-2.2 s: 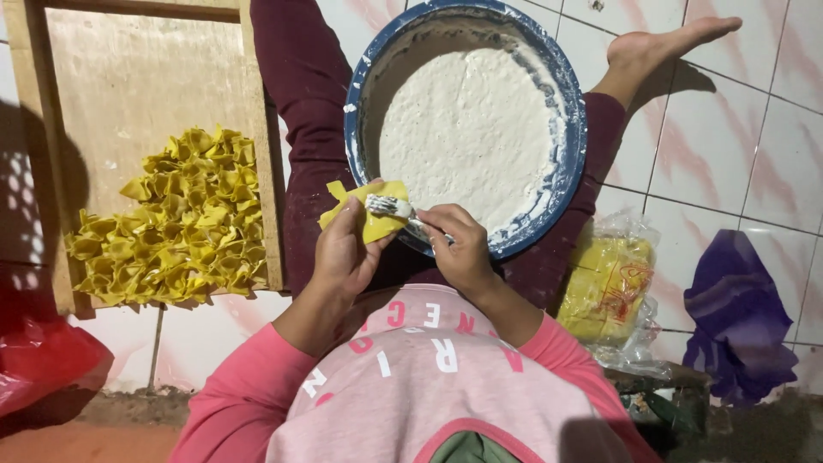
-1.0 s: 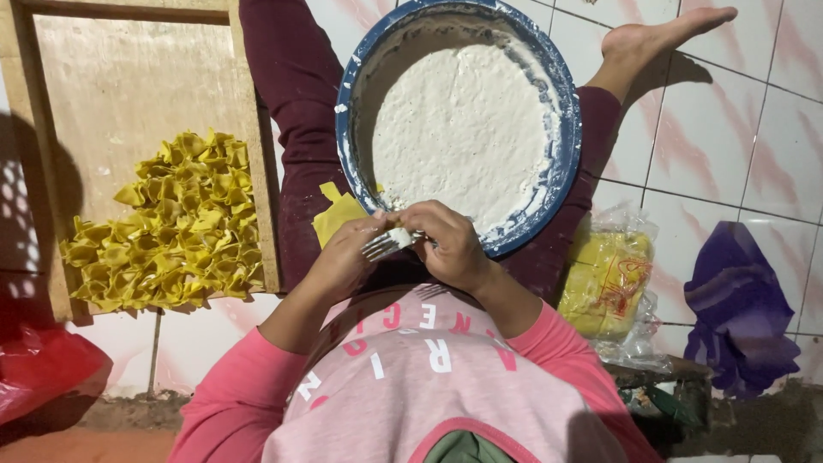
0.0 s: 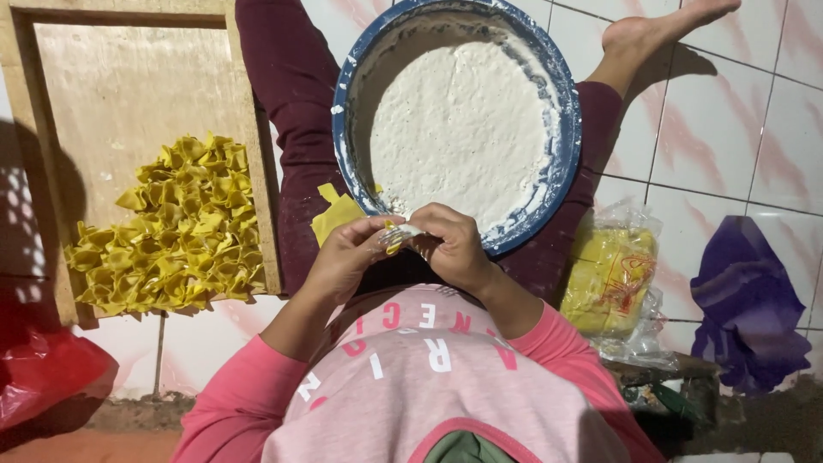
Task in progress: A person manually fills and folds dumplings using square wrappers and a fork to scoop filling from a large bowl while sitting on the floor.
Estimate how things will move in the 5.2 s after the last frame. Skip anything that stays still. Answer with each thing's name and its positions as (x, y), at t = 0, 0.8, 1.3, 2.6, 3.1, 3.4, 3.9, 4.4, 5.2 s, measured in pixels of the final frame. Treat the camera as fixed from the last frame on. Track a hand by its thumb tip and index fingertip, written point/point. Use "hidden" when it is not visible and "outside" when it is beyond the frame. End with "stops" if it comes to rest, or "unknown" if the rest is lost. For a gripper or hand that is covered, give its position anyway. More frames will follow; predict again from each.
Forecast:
metal fork: (409, 233) (416, 213) (422, 208) (443, 198) (451, 201) (452, 200) (444, 209) (451, 229) (426, 211)
yellow dumpling wrapper: (392, 239) (396, 229) (395, 230) (279, 205) (104, 206) (123, 193) hidden hidden hidden
left hand: (390, 235)/(396, 222) (384, 228)/(389, 214) (393, 231)/(391, 216) (278, 212)/(275, 205) (107, 210)/(97, 209) (126, 204)/(119, 203) (284, 228)/(281, 221) (353, 257)/(352, 252) (356, 246)/(356, 243)
right hand: (399, 233)/(402, 234) (420, 222)/(414, 217) (409, 224)/(412, 233) (437, 215)/(435, 204) (446, 210)/(441, 201) (448, 212)/(443, 203) (454, 222)/(446, 212) (460, 228)/(451, 218) (423, 228)/(425, 217)

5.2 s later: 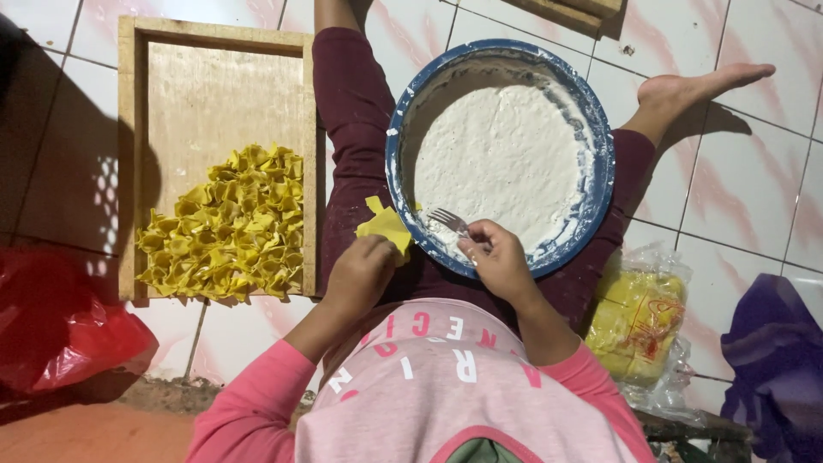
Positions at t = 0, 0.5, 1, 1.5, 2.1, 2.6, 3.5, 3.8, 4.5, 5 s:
metal fork: (463, 230) (410, 230) (418, 238) (416, 230) (422, 228) (415, 244) (420, 237) (422, 233) (421, 230) (435, 222)
yellow dumpling wrapper: (385, 231) (389, 245) (397, 241) (401, 255) (409, 258) (398, 243) (407, 249) (404, 253) (392, 236) (348, 229)
left hand: (396, 255)/(395, 252) (395, 242)/(394, 242) (395, 247)/(390, 245) (394, 251)/(402, 239) (404, 260)/(412, 239) (398, 255)/(400, 252) (398, 255)/(401, 255) (396, 254)/(399, 252) (393, 246)/(405, 232) (316, 229)/(328, 223)
right hand: (458, 246)/(461, 236) (402, 250)/(407, 248) (402, 243)/(401, 236) (398, 248)/(404, 250) (411, 245)/(410, 248) (409, 256)/(417, 262) (405, 249)/(412, 259) (404, 244)/(412, 256) (394, 252)/(400, 239) (424, 242)/(419, 226)

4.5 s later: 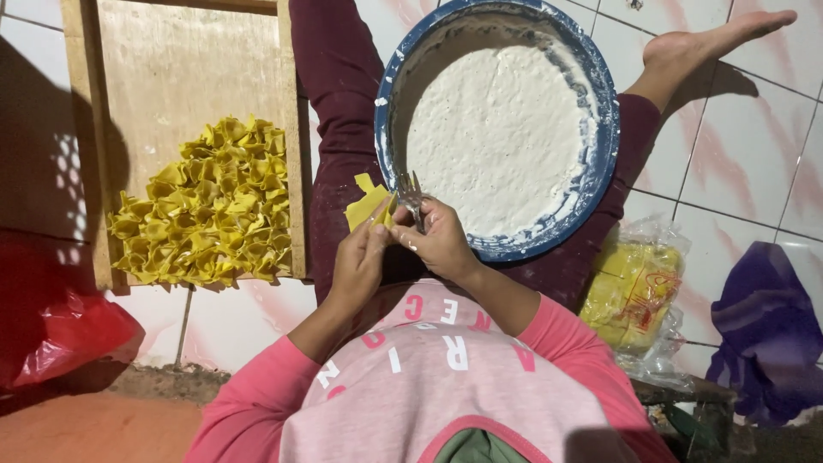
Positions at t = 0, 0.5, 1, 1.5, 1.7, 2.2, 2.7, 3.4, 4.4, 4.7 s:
metal fork: (415, 208) (430, 199) (453, 193) (463, 221) (469, 228) (477, 234) (474, 236) (475, 234) (464, 238) (467, 222)
yellow dumpling wrapper: (385, 216) (339, 207) (318, 202) (385, 222) (471, 342) hidden hidden hidden (386, 189) (385, 188)
yellow dumpling wrapper: (390, 220) (392, 210) (364, 205) stops
left hand: (386, 227)/(398, 211) (305, 209)/(317, 201) (284, 196)/(302, 186) (372, 219)/(382, 211) (461, 326)/(500, 344) (500, 439)/(494, 419) (534, 386)/(536, 371) (546, 306)/(571, 287) (364, 171)/(384, 172) (361, 176)/(380, 168)
right hand: (387, 231)/(393, 218) (419, 220)/(414, 203) (461, 210)/(450, 196) (484, 227)/(472, 221) (491, 233)/(472, 230) (502, 234)/(481, 232) (500, 231)/(481, 235) (489, 236)/(483, 240) (478, 242)/(469, 238) (483, 229)/(475, 228)

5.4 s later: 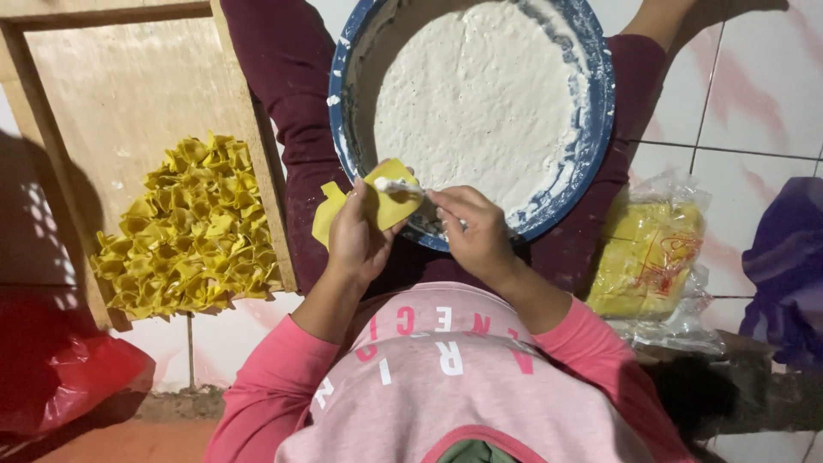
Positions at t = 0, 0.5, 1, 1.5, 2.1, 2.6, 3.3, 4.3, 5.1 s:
metal fork: (418, 192) (426, 200) (420, 215) (418, 226) (424, 215) (417, 222) (436, 200) (454, 188) (463, 194)
yellow dumpling wrapper: (391, 194) (373, 185) (407, 202) (404, 236) (412, 218) (406, 223) (413, 211) (329, 206) (148, 173)
left hand: (356, 179)/(381, 170) (336, 174)/(359, 171) (376, 175)/(414, 184) (388, 187)/(421, 191) (414, 218)/(415, 202) (411, 220)/(413, 204) (412, 217)/(407, 203) (350, 215)/(344, 200) (152, 181)/(144, 180)
right hand: (440, 209)/(426, 192) (459, 213)/(436, 201) (428, 208)/(429, 207) (420, 224)/(420, 221) (421, 214)/(420, 212) (420, 222)/(419, 217) (416, 218)/(427, 222) (438, 206)/(443, 205) (451, 205)/(451, 203)

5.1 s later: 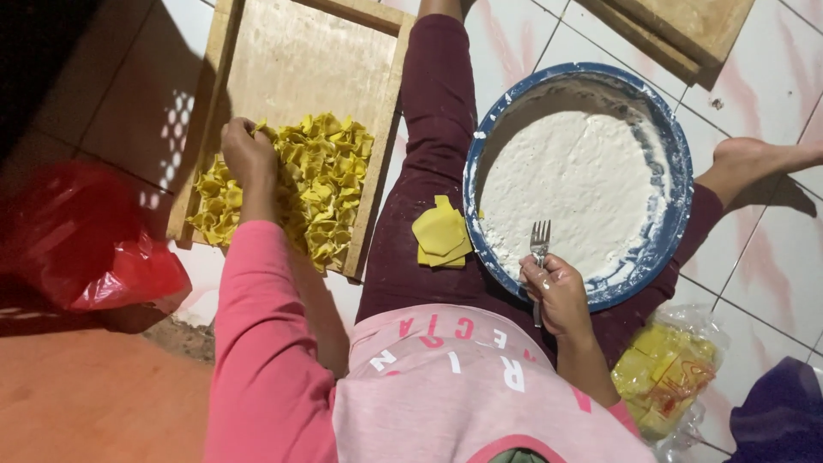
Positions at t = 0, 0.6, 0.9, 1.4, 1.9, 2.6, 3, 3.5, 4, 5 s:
metal fork: (539, 257) (534, 266) (545, 280) (546, 283) (543, 279) (539, 278) (531, 284) (526, 250) (519, 252) (537, 252)
yellow dumpling wrapper: (440, 230) (440, 230) (447, 231) (440, 227) (459, 232) (458, 233) (455, 231) (485, 232) (484, 232) (511, 259)
left hand: (260, 138)/(255, 135) (405, 227)/(410, 225) (433, 251)/(434, 245) (418, 209)/(418, 213) (441, 226)/(444, 217) (435, 222)/(439, 230) (431, 219)/(438, 226) (457, 213)/(468, 220) (457, 210)/(474, 210) (492, 238)/(507, 239)
right hand: (525, 262)/(524, 261) (544, 279)/(535, 267) (556, 286)/(547, 276) (563, 292)/(551, 287) (557, 284)/(551, 283) (547, 286)/(539, 283) (544, 291)/(537, 285) (533, 265)/(529, 254) (533, 266)/(528, 251) (523, 260)/(524, 256)

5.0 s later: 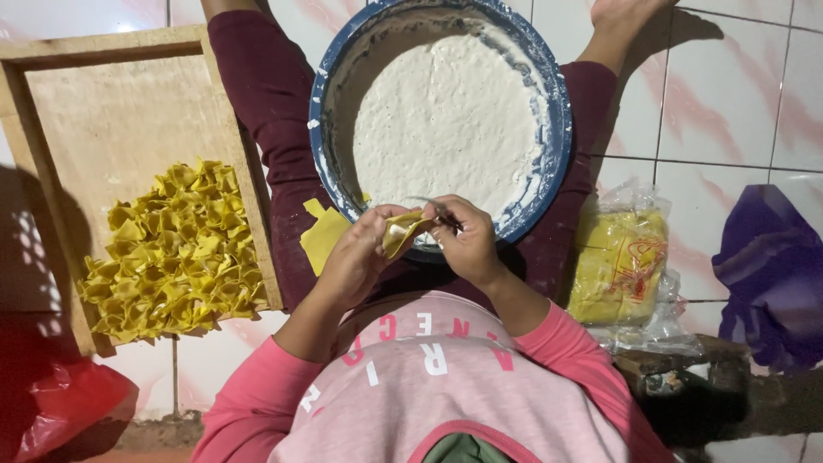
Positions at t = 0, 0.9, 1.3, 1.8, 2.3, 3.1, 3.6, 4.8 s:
metal fork: (435, 210) (426, 228) (425, 227) (447, 203) (443, 206) (446, 213) (446, 210) (467, 233)
yellow dumpling wrapper: (404, 231) (409, 236) (408, 240) (410, 228) (413, 245) (329, 227) (149, 260) hidden
left hand: (380, 218)/(402, 209) (406, 236)/(404, 226) (405, 234)/(403, 232) (397, 228)/(397, 227) (409, 251)/(416, 238) (324, 238)/(333, 230) (150, 262)/(155, 263) (277, 120)/(283, 106)
right hand: (427, 223)/(423, 219) (413, 226)/(416, 226) (415, 235)/(420, 218) (419, 230)/(428, 200) (420, 235)/(423, 205) (433, 223)/(429, 209) (435, 219)/(433, 203) (454, 229)/(456, 238)

